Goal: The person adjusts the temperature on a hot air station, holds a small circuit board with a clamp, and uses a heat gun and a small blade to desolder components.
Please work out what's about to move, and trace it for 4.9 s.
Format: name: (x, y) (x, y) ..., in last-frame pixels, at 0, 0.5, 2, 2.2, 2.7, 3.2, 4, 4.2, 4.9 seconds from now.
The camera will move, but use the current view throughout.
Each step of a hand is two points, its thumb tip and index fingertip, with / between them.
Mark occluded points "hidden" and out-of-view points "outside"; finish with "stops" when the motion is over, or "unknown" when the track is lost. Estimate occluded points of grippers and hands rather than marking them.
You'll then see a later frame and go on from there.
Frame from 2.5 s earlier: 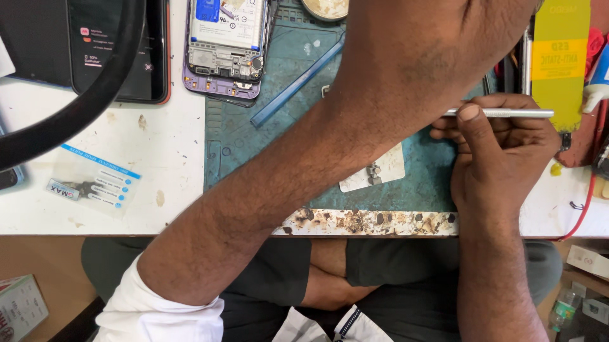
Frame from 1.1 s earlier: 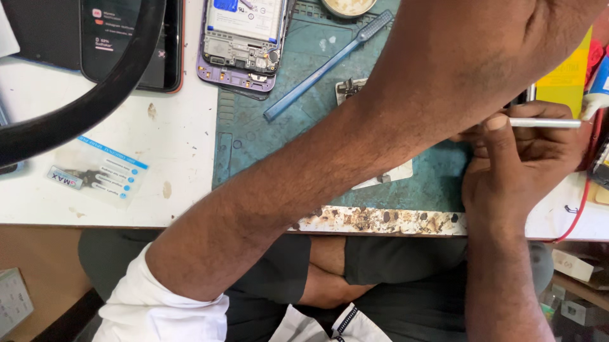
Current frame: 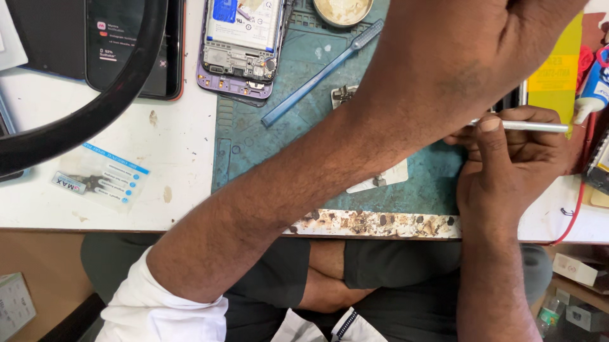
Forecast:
silver craft knife: (495, 124) (489, 126) (489, 125) (490, 126) (490, 126) (491, 125) (484, 130) (475, 135) (461, 137)
left hand: outside/(533, 35) outside/(516, 27) outside/(505, 30) outside/(504, 32) outside/(510, 32) (557, 1)/(509, 38) outside/(511, 4) outside outside
right hand: (490, 116)/(502, 117) (491, 118)/(502, 123) (494, 116)/(494, 122) (494, 116)/(495, 124) (494, 116)/(496, 123) (494, 115)/(492, 122) (489, 120)/(487, 128) (482, 123)/(474, 129) (468, 128)/(458, 127)

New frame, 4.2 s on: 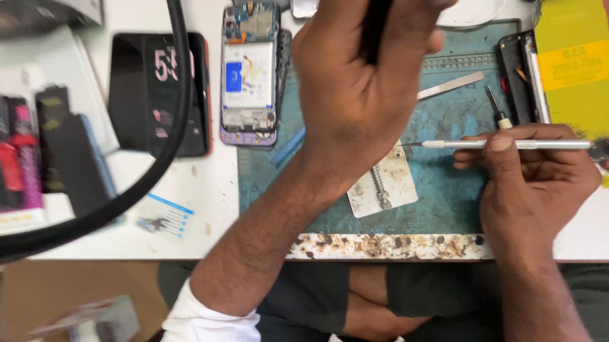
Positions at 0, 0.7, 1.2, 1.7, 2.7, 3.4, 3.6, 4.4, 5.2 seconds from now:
black hot air gun: (375, 28) (377, 28) (386, 35) (384, 32) (387, 36) (390, 41) (393, 45) (395, 48) (398, 48)
silver craft knife: (496, 144) (475, 149) stops
left hand: (423, 13)/(431, 1) (367, 23)/outside (372, 27)/outside (366, 26)/outside (370, 25)/outside (370, 26)/outside (371, 23)/outside (376, 30)/outside (379, 33)/outside
right hand: (498, 131)/(495, 138) (479, 140)/(472, 139) stops

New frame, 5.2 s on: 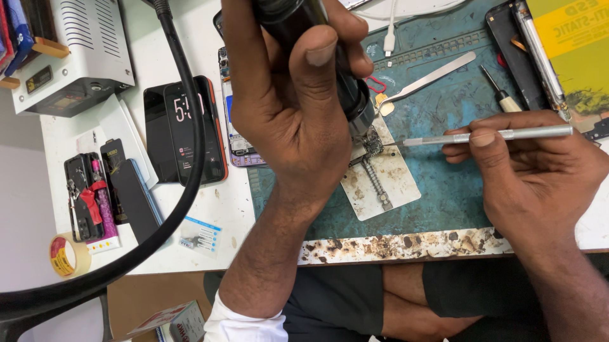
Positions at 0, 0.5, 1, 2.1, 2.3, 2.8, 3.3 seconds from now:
left hand: (318, 56)/(270, 6) (317, 58)/(267, 4) (318, 60)/(267, 9) (306, 58)/(251, 9) (307, 57)/outside stops

